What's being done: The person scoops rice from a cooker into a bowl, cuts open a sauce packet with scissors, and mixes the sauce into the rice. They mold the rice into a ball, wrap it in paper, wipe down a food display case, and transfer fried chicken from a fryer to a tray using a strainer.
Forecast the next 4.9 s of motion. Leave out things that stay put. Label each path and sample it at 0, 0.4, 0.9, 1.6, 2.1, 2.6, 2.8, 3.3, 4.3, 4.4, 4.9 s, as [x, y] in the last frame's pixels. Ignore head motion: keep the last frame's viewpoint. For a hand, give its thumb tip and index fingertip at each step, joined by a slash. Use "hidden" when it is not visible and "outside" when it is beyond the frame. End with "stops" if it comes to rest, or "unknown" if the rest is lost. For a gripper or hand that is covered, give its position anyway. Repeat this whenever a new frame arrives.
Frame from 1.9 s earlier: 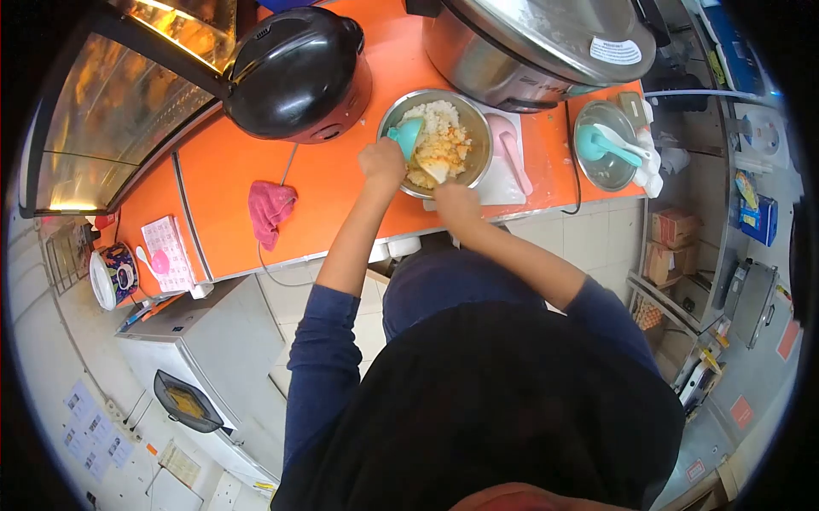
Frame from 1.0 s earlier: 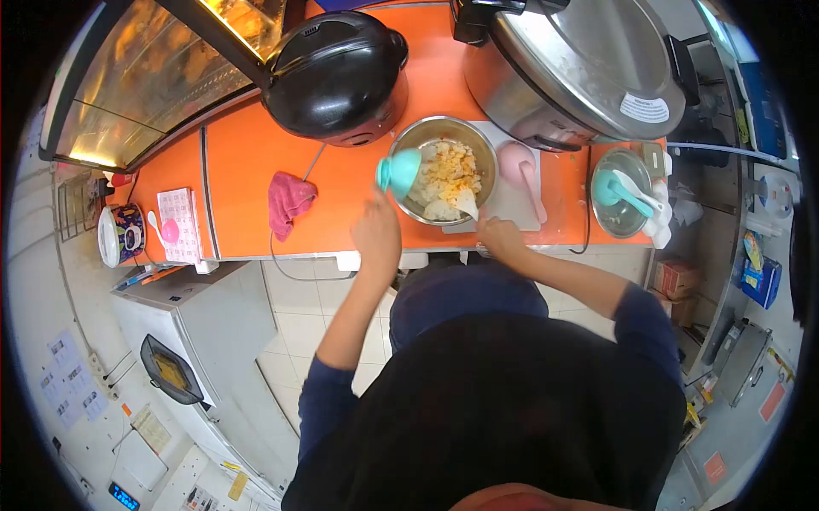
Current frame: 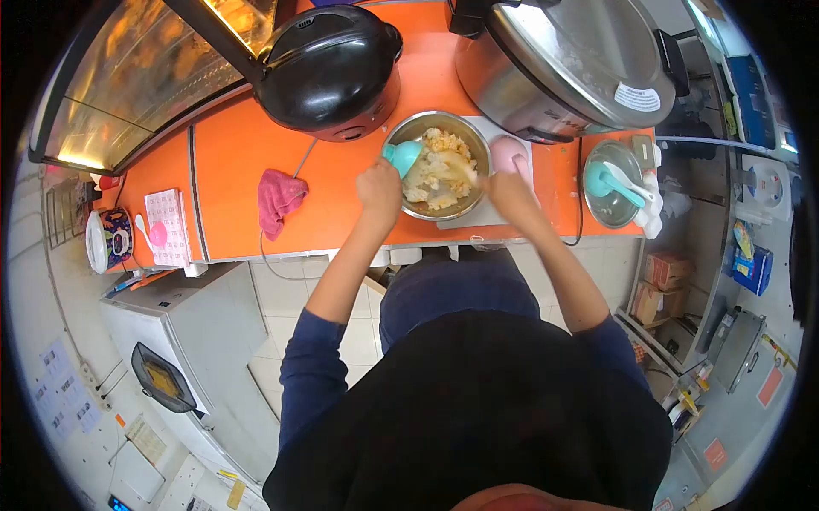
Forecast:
teal rice mold scoop: [403, 157] [406, 160] [411, 155] [405, 158] [404, 145] [404, 141] [402, 148] [434, 168] [411, 133] [411, 133] [392, 140]
white rice paddle: [465, 171] [438, 188] [426, 193] [467, 158] [435, 167] [438, 179] [457, 158] [430, 127] [443, 193] [435, 172] [455, 173]
left hand: [387, 175]/[381, 169] [397, 179]/[395, 180] [392, 164]/[390, 164] [400, 177]/[392, 174] [394, 163]/[389, 163] [389, 157]/[385, 153] [382, 171]/[377, 158] [405, 185]/[406, 162] [391, 141]/[390, 140] [390, 142]/[389, 140] [383, 160]/[377, 160]
right hand: [481, 184]/[488, 188] [443, 213]/[451, 209] [430, 220]/[431, 220] [485, 163]/[482, 180] [439, 198]/[439, 199] [442, 209]/[443, 211] [472, 170]/[476, 175] [452, 128]/[458, 136] [446, 213]/[445, 213] [446, 198]/[446, 199] [473, 175]/[478, 176]

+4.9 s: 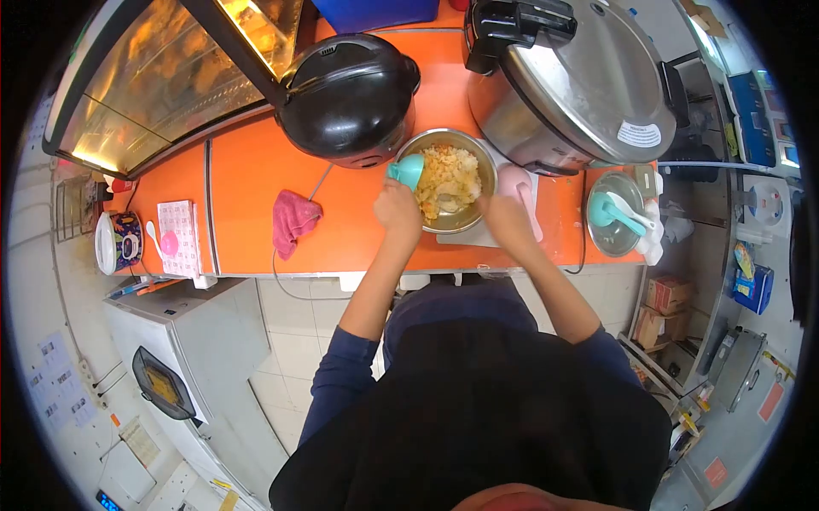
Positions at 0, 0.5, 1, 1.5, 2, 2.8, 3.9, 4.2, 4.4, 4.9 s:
teal rice mold scoop: [407, 171] [417, 169] [424, 162] [410, 178] [423, 170] [412, 173] [423, 185] [428, 184] [434, 186] [438, 189]
white rice paddle: [466, 204] [448, 198] [446, 198] [484, 178] [447, 205] [454, 200] [437, 184] [446, 184] [462, 158] [457, 168]
left hand: [398, 190]/[392, 189] [409, 187]/[406, 187] [408, 174]/[400, 165] [406, 198]/[397, 196] [407, 189]/[401, 183] [395, 189]/[391, 186] [425, 197]/[424, 200] [427, 198]/[429, 204] [433, 202]/[436, 210] [436, 207]/[439, 217]
right hand: [483, 207]/[487, 209] [456, 214]/[462, 208] [445, 229]/[448, 228] [487, 188]/[492, 195] [458, 224]/[465, 212] [472, 215]/[475, 217] [447, 209]/[448, 211] [473, 208]/[480, 212] [471, 183]/[479, 188] [465, 203]/[471, 204]

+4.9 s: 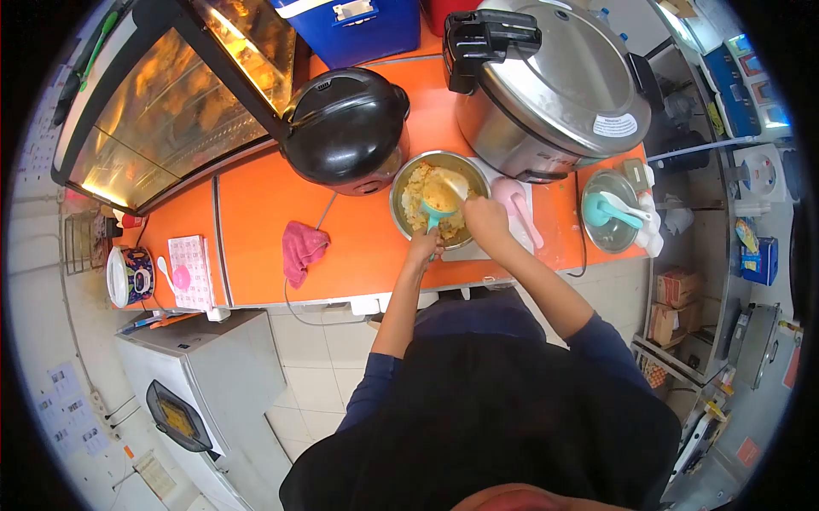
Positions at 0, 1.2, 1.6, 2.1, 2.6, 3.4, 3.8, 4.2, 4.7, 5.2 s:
steel mixing bowl with rice: [440, 199] [441, 201] [410, 243] [370, 252] stops
teal rice mold scoop: [436, 207] [397, 219] [391, 230] [444, 227] [502, 232] [479, 198] [375, 237] stops
white rice paddle: [453, 185] [384, 264] stops
pink rice mold scoop: [511, 199] [511, 199] [511, 199] [525, 202] [551, 215] stops
white wrapping paper sheet: [493, 217] [493, 217] [493, 217] [493, 217] [493, 217] [493, 217] [493, 217] [500, 212] [515, 212] [549, 243]
molded seasoned rice ball: [439, 195] [403, 216] [400, 227] [452, 226] [510, 225] [496, 216] [490, 213] stops
left hand: [436, 224]/[440, 233] [403, 257]/[411, 259] [401, 266]/[408, 267] [447, 263]/[452, 262] [504, 274]/[502, 261] [460, 261]/[466, 246] [455, 252]/[456, 247] [458, 248]/[461, 247] [466, 254]/[465, 246] [464, 229]/[467, 220]
right hand: [462, 216]/[469, 216] [483, 225]/[485, 220] [459, 252]/[457, 238] [542, 232]/[549, 227] [499, 253]/[490, 248] [493, 228]/[502, 204] [440, 243]/[432, 225] [499, 259]/[501, 248] [504, 252]/[505, 247] [499, 256]/[503, 235]

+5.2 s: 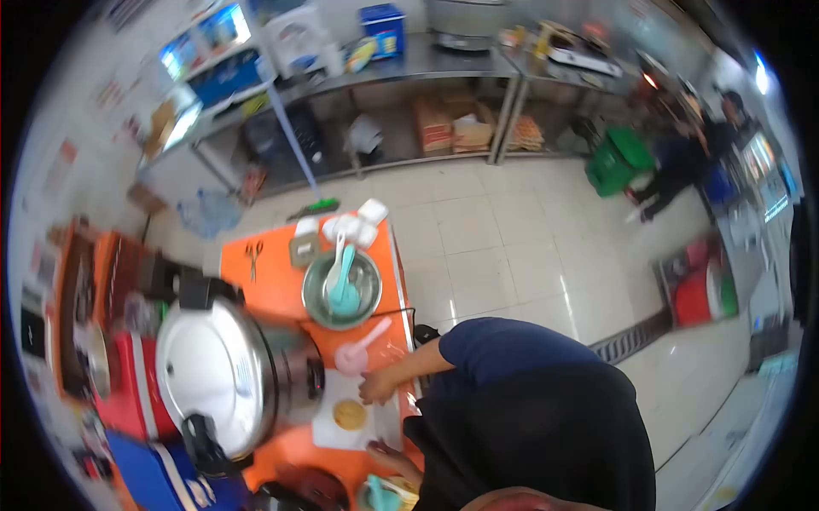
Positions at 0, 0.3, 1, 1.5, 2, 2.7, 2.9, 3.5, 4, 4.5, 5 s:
white wrapping paper sheet: [356, 413] [363, 409] [329, 439] [340, 455] [346, 455] [347, 472] [357, 462] [344, 456] [343, 468] [315, 494] outside
left hand: [369, 438]/[362, 433] [343, 403]/[335, 395] [391, 454]/[389, 451] [365, 447]/[363, 448] [392, 422]/[365, 422] [395, 434]/[379, 433] [393, 437]/[380, 433] [365, 437]/[357, 436] [399, 434]/[386, 436] [366, 444]/[353, 451] outside
right hand: [390, 411]/[372, 404] [386, 426]/[374, 415] [400, 392]/[396, 393] [365, 390]/[356, 384] [355, 403]/[336, 403] [385, 422]/[376, 427] [389, 407]/[376, 412] [372, 400]/[361, 402] [365, 433]/[365, 416] [348, 458]/[344, 443] [293, 486]/[298, 492]

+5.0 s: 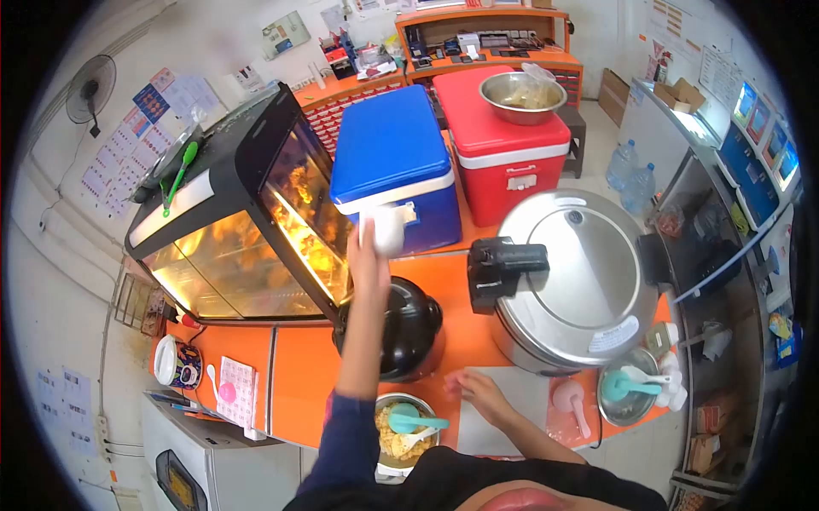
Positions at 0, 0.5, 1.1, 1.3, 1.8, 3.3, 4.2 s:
teal rice mold scoop: [407, 418] [407, 418] [398, 417] [382, 422] [370, 408] [409, 438] [428, 439]
white rice paddle: [411, 439] [411, 439] [411, 439] [411, 435] [412, 405] [441, 420] [435, 424]
white wrapping paper sheet: [384, 230] [381, 146] hidden hidden hidden hidden hidden
left hand: [371, 223]/[374, 216] [380, 152]/[367, 133] [411, 435]/[410, 422] [374, 441]/[371, 430] [357, 437]/[351, 435] [384, 451]/[383, 445] [428, 462]/[432, 466]
right hand: [466, 377]/[454, 377] [516, 411]/[513, 413] [423, 429]/[425, 420] [414, 438]/[407, 429] [409, 431]/[411, 430] [438, 426]/[441, 421] [430, 457]/[437, 457]

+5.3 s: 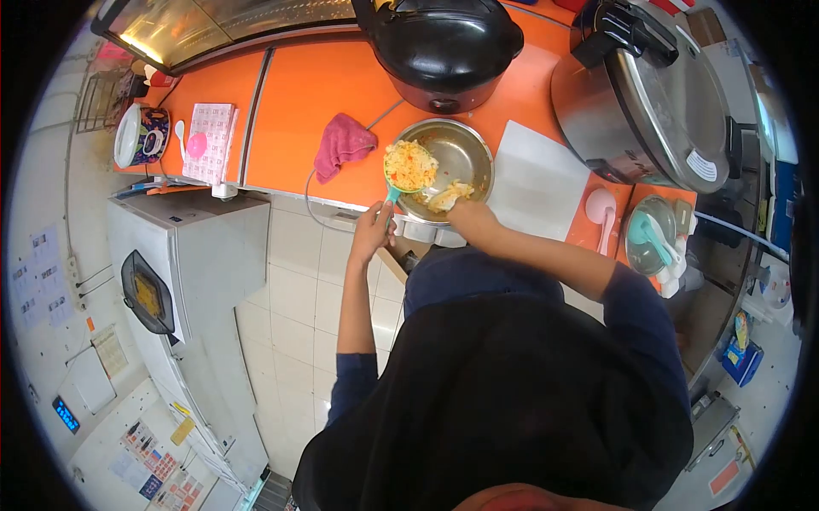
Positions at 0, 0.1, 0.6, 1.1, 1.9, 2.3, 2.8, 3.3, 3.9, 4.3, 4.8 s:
teal rice mold scoop: [408, 169] [413, 169] [418, 181] [437, 190] [437, 192] [436, 194] [445, 191] [437, 183] [535, 183] [551, 184] [552, 172]
white rice paddle: [448, 197] [450, 180] [472, 184] [456, 179] [449, 187] [447, 190] [453, 191] [484, 172] [455, 177] stops
left hand: [389, 202]/[392, 216] [389, 198]/[390, 211] [400, 182]/[386, 180] [434, 206]/[433, 226] [439, 208]/[442, 224] [440, 209]/[443, 226] [440, 210]/[442, 224] [435, 211]/[439, 224] [528, 243]/[522, 221] [503, 228]/[513, 216] [499, 225]/[505, 205]
right hand: [461, 216]/[461, 214] [471, 196]/[472, 194] [488, 178]/[497, 183] [463, 207]/[466, 208] [456, 219]/[458, 216] [454, 227]/[455, 223] [467, 224]/[467, 219] [489, 208]/[488, 205] [519, 215]/[508, 206] [557, 212]/[569, 201] [564, 197]/[579, 181]

